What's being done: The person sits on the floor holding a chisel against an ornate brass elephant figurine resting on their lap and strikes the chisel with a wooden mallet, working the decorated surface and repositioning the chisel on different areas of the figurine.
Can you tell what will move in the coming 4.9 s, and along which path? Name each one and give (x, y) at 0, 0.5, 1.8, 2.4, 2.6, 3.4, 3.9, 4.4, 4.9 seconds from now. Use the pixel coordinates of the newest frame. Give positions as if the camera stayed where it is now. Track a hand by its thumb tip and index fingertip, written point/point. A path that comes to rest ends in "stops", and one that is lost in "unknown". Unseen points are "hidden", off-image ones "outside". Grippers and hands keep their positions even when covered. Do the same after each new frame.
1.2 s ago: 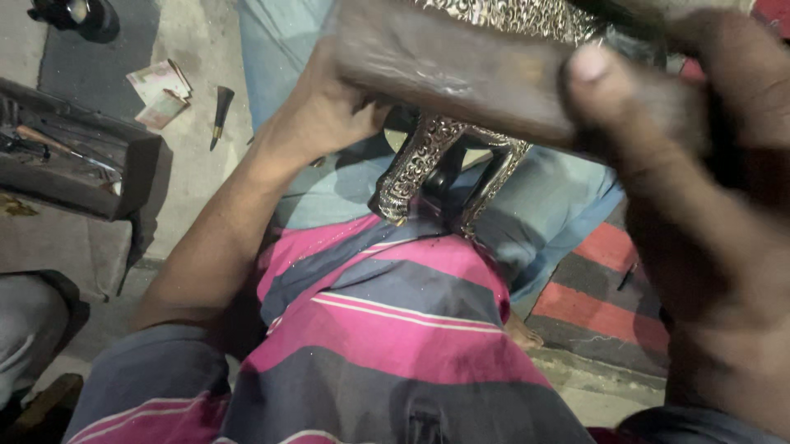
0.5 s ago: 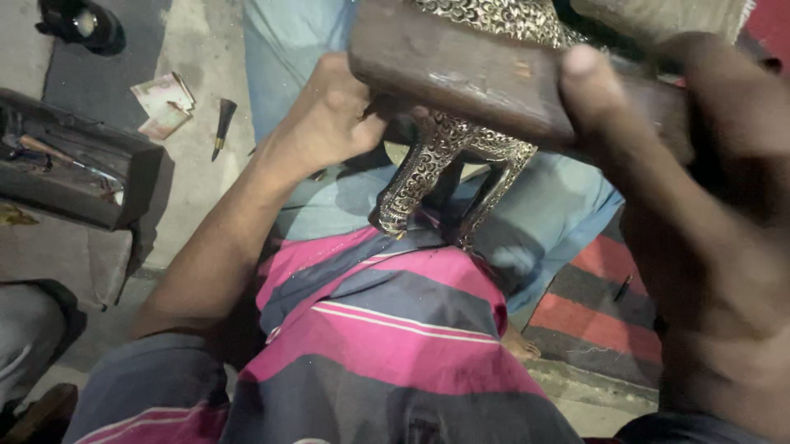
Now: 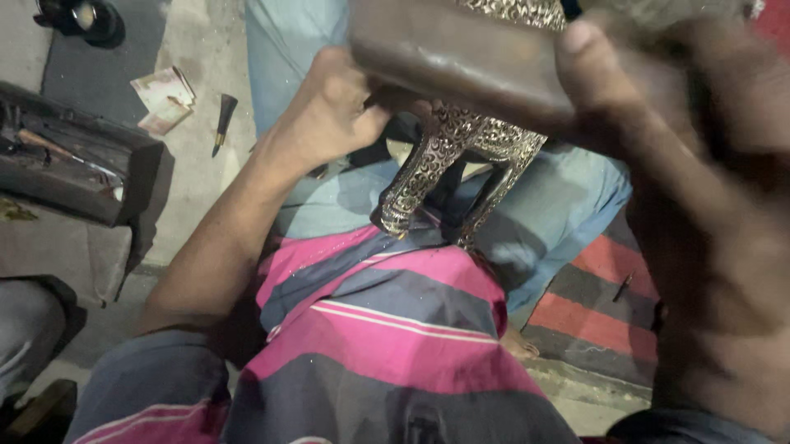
dark wooden mallet: (518, 72) (510, 63) (481, 47) (486, 30) (456, 39) (445, 28) (471, 20) outside outside
small metal chisel: (373, 99) hidden hidden (348, 93) (347, 91) (344, 85) (342, 81) (340, 66) (337, 62)
left hand: (394, 106)/(416, 91) (384, 99)/(401, 78) (388, 91)/(395, 67) (378, 88)/(395, 72) (375, 92)/(390, 70) (375, 72)/(384, 53) (378, 79)/(388, 62) (379, 72)/(388, 50) (366, 59)/(388, 45)
right hand: (601, 103)/(574, 40) (612, 152)/(604, 96) (592, 102)/(563, 25) (612, 94)/(561, 16) (618, 85)/outside (639, 109)/outside (590, 65)/outside (636, 50)/outside (640, 13)/outside

